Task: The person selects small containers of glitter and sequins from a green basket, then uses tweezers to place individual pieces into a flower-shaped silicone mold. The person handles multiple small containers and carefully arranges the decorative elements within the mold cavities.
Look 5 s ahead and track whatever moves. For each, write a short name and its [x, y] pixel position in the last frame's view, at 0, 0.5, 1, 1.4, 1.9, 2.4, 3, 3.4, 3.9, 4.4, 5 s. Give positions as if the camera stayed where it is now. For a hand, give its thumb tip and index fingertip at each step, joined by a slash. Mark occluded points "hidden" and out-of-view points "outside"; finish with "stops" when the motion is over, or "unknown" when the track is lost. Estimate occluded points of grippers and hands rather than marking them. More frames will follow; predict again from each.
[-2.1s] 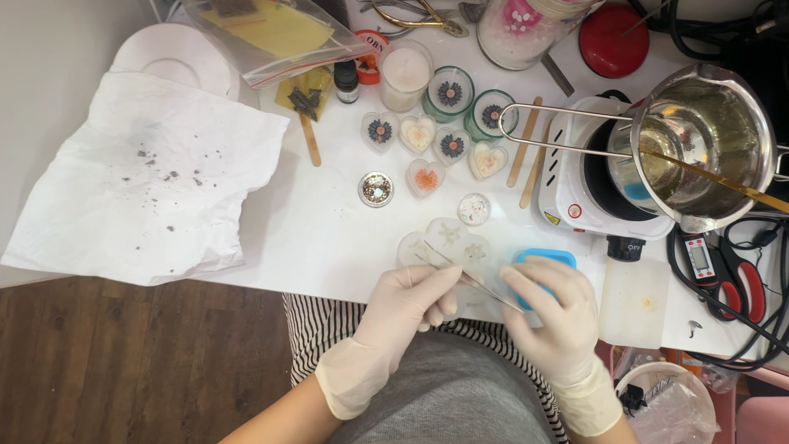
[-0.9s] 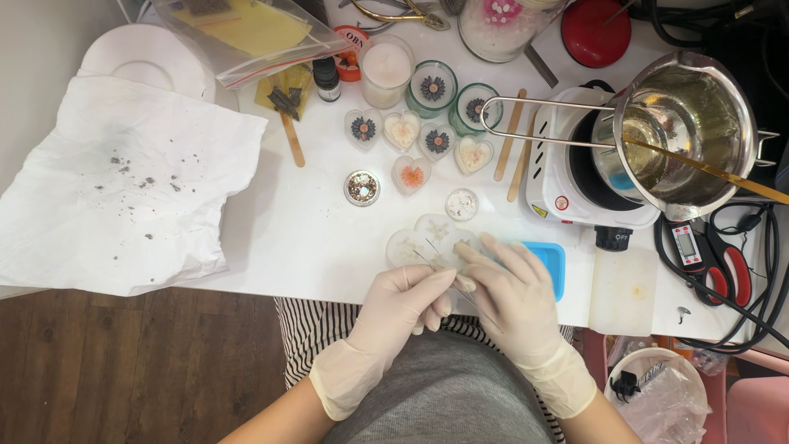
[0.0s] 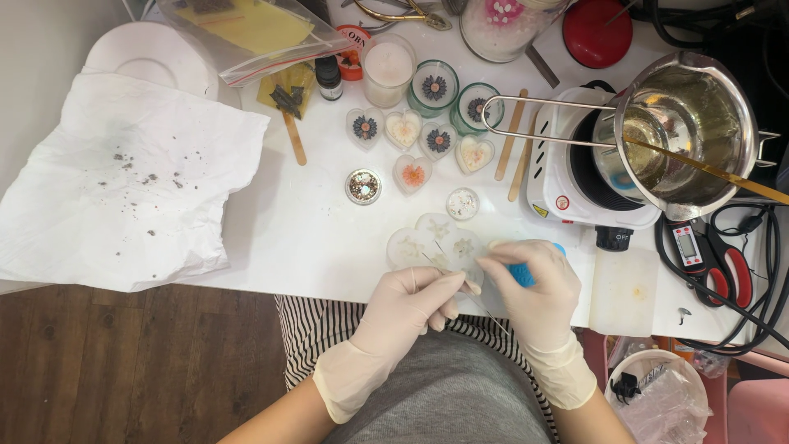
curved metal tweezers: [469, 291] [524, 270] [548, 249] [542, 259] [552, 251] [532, 225] [532, 225] [528, 224] [525, 225] [517, 224] [506, 235]
flower-shaped silicone mold: [435, 253] [435, 253] [444, 270] [450, 270] [462, 271] [455, 269] stops
left hand: [456, 276]/[471, 294] [474, 298]/[470, 254] [419, 310]/[458, 201] [444, 310]/[448, 212] [464, 334]/[451, 207] [426, 326]/[463, 196] stops
right hand: [488, 260]/[503, 249] [512, 283]/[512, 257] [530, 252]/[536, 241] [521, 261]/[531, 250] [525, 253]/[536, 239] [510, 236]/[521, 205] [505, 236]/[515, 204] [505, 233]/[515, 203] [500, 236]/[508, 205] [499, 232]/[507, 202] [487, 242]/[494, 221]

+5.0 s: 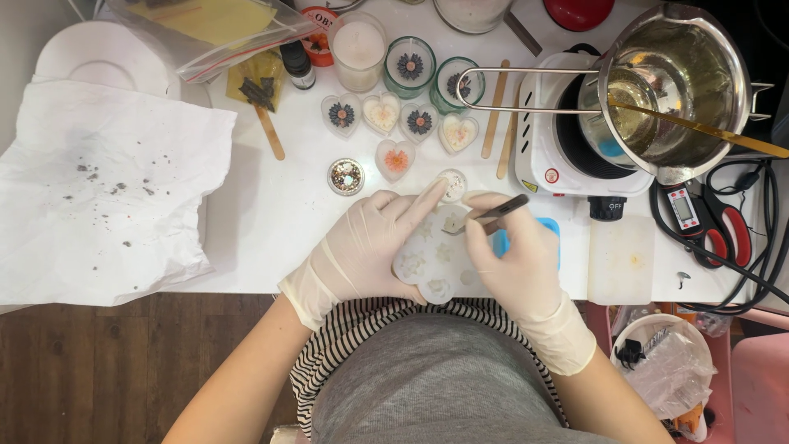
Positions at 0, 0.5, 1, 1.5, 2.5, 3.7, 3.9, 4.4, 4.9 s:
curved metal tweezers: [493, 213] [495, 216] [497, 217] [492, 211] [385, 192] [387, 177] [393, 180] [510, 238] [490, 230]
left hand: [419, 313]/[441, 175] [417, 313]/[440, 174] [419, 312]/[440, 173] [418, 312]/[440, 174] [354, 198]/[319, 140] [360, 198]/[333, 143] [360, 198]/[332, 142] [364, 200]/[330, 135] [364, 199]/[331, 133]
right hand: [474, 222]/[480, 200] [481, 219]/[486, 198] [476, 225]/[481, 206] [476, 216]/[481, 196] [380, 199]/[363, 179] [376, 186]/[374, 170] [389, 188]/[389, 172] [503, 241]/[511, 229] [483, 233]/[487, 220]

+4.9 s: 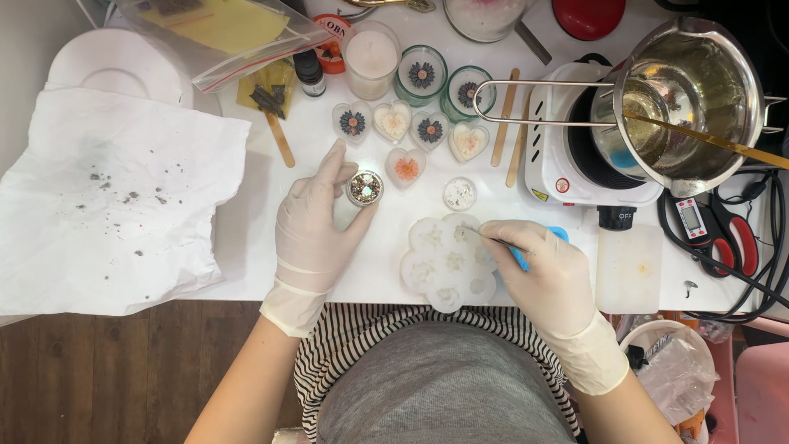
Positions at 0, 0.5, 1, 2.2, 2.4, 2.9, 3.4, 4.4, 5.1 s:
curved metal tweezers: [498, 241] [495, 246] [491, 242] [418, 214] [434, 202] [549, 226] [530, 239] [544, 237] [566, 246]
small jar of metallic sequins: [364, 187] [364, 188] [364, 188] [382, 207] [377, 205] [363, 192] stops
left hand: [372, 208]/[340, 142] [372, 206]/[339, 142] [371, 207]/[339, 143] [384, 226]/[375, 167] [383, 221]/[365, 160] [374, 212]/[340, 150] [442, 260]/[452, 230] [467, 240]/[464, 231] [466, 245]/[468, 236]
right hand: [491, 244]/[495, 231] [491, 251]/[493, 238] [489, 248]/[490, 234] [412, 221]/[413, 203] [419, 216]/[425, 197] [535, 235]/[542, 216] [525, 242]/[530, 233] [545, 239]/[542, 227] [566, 248]/[563, 239]

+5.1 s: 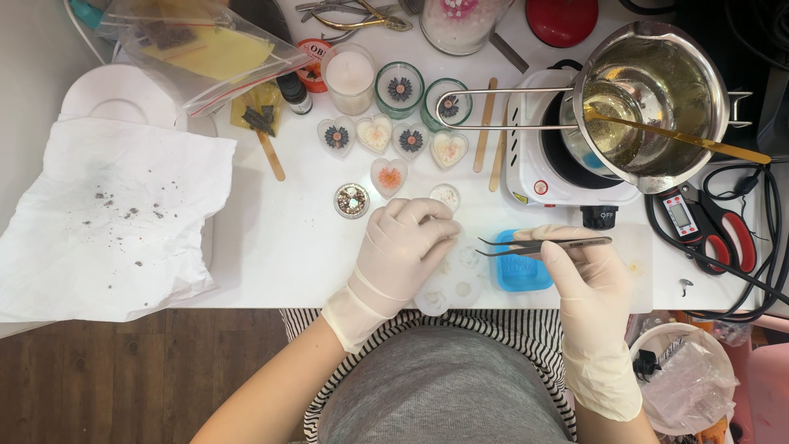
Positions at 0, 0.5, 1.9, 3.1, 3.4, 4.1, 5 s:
curved metal tweezers: [545, 245] [558, 249] [523, 246] [355, 212] [343, 221] hidden hidden
small jar of metallic sequins: [351, 200] [351, 200] [347, 201] [313, 187] [302, 209] [373, 218] [368, 202]
small clear round jar lid: [445, 197] hidden [348, 196] [312, 181] [301, 203] [381, 216] [378, 201]
left hand: [450, 248]/[450, 239] [455, 207]/[443, 196] [359, 216]/[337, 213] [329, 198]/[296, 160] [321, 218]/[281, 182] [384, 235]/[360, 193] [387, 218]/[353, 175]
right hand: [546, 247]/[543, 238] [559, 252]/[558, 241] [525, 252]/[522, 238] [367, 260]/[347, 233] [364, 259]/[340, 226] [367, 233]/[373, 196] [362, 218]/[372, 181]

